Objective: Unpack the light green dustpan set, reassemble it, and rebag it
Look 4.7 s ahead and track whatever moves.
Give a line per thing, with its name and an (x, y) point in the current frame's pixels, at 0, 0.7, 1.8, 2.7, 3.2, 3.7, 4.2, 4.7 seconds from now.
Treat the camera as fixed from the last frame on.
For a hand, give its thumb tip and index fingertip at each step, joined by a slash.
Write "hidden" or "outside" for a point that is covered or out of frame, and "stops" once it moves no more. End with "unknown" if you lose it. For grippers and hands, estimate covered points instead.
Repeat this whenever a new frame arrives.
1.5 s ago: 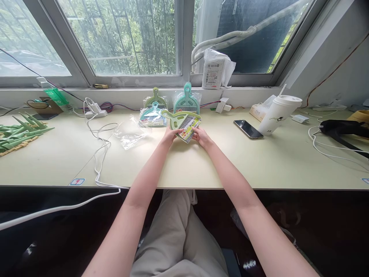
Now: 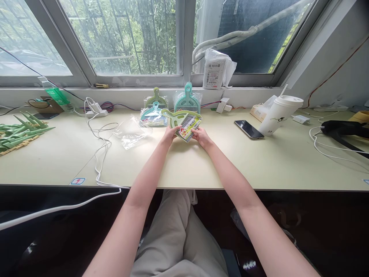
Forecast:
clear plastic bag: (131, 134) (126, 136) (151, 129) (151, 130) (151, 130) (157, 123) (161, 121) (165, 118)
left hand: (183, 125)/(178, 120) (152, 132)/(151, 126) (168, 128)/(170, 119) (163, 134)/(164, 127) (162, 131)/(162, 121) (167, 130)/(173, 119) (172, 128)/(176, 117) (171, 121)/(165, 108)

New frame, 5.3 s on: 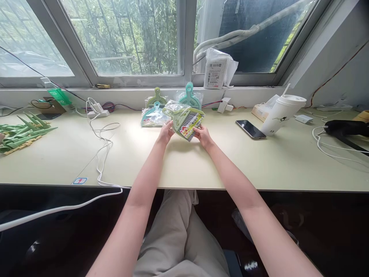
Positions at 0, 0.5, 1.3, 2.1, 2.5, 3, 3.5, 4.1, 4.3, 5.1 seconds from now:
clear plastic bag: (178, 114) (180, 112) (175, 110) (179, 113) (184, 112) (186, 114) (189, 113) (181, 117) (182, 117) (189, 116)
left hand: (173, 121)/(173, 118) (176, 120)/(179, 121) (175, 121)/(179, 123) (180, 124)/(182, 122) (181, 122)/(184, 122) (175, 119)/(179, 119) (183, 120)/(188, 123) (158, 114)/(158, 112) (164, 118)/(163, 114) (180, 119)/(179, 114)

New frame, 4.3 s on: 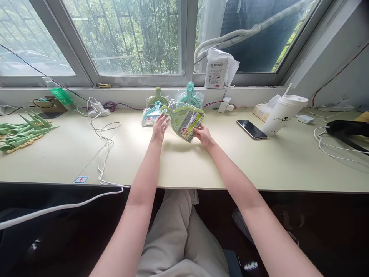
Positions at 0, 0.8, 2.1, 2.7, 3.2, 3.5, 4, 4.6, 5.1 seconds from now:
light green dustpan and brush set: (186, 121) (190, 118) (192, 116) (187, 118) (184, 121) (184, 121) (183, 123) stops
clear plastic bag: (183, 117) (189, 116) (192, 116) (187, 117) (183, 121) (184, 121) (183, 123) stops
left hand: (165, 117)/(164, 113) (181, 118)/(180, 114) (192, 127)/(191, 125) (181, 125)/(180, 123) (178, 126)/(178, 124) (178, 126)/(179, 124) (175, 127)/(177, 125) (175, 126)/(175, 125) (172, 126)/(173, 124)
right hand: (191, 128)/(193, 124) (192, 124)/(195, 122) (195, 126)/(197, 124) (191, 127)/(190, 127) (197, 130)/(194, 126) (198, 127)/(195, 125) (195, 130)/(191, 130) (194, 128)/(193, 128) (203, 127)/(202, 120)

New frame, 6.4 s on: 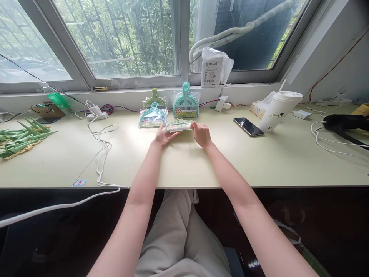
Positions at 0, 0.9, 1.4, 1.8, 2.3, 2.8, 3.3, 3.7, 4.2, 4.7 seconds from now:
light green dustpan and brush set: (178, 125) (182, 126) (183, 125) (183, 124) (184, 124) (186, 123) (186, 125) (191, 122) (192, 121) (189, 118)
clear plastic bag: (178, 125) (182, 126) (183, 125) (183, 124) (184, 124) (186, 123) (186, 125) (191, 122) (192, 121) (189, 119)
left hand: (166, 122)/(174, 124) (173, 132)/(176, 126) (175, 133)/(180, 127) (175, 129)/(177, 125) (178, 133)/(179, 127) (180, 134)/(181, 126) (181, 135)/(180, 128) (184, 128)/(184, 125) (189, 132)/(189, 131) (179, 125)/(181, 121)
right hand: (194, 126)/(191, 128) (189, 128)/(190, 123) (195, 122)/(193, 125) (194, 123)/(193, 126) (196, 123)/(195, 125) (198, 122)/(198, 124) (199, 126)/(199, 125) (206, 125)/(205, 123) (208, 125)/(207, 123) (203, 124)/(202, 122)

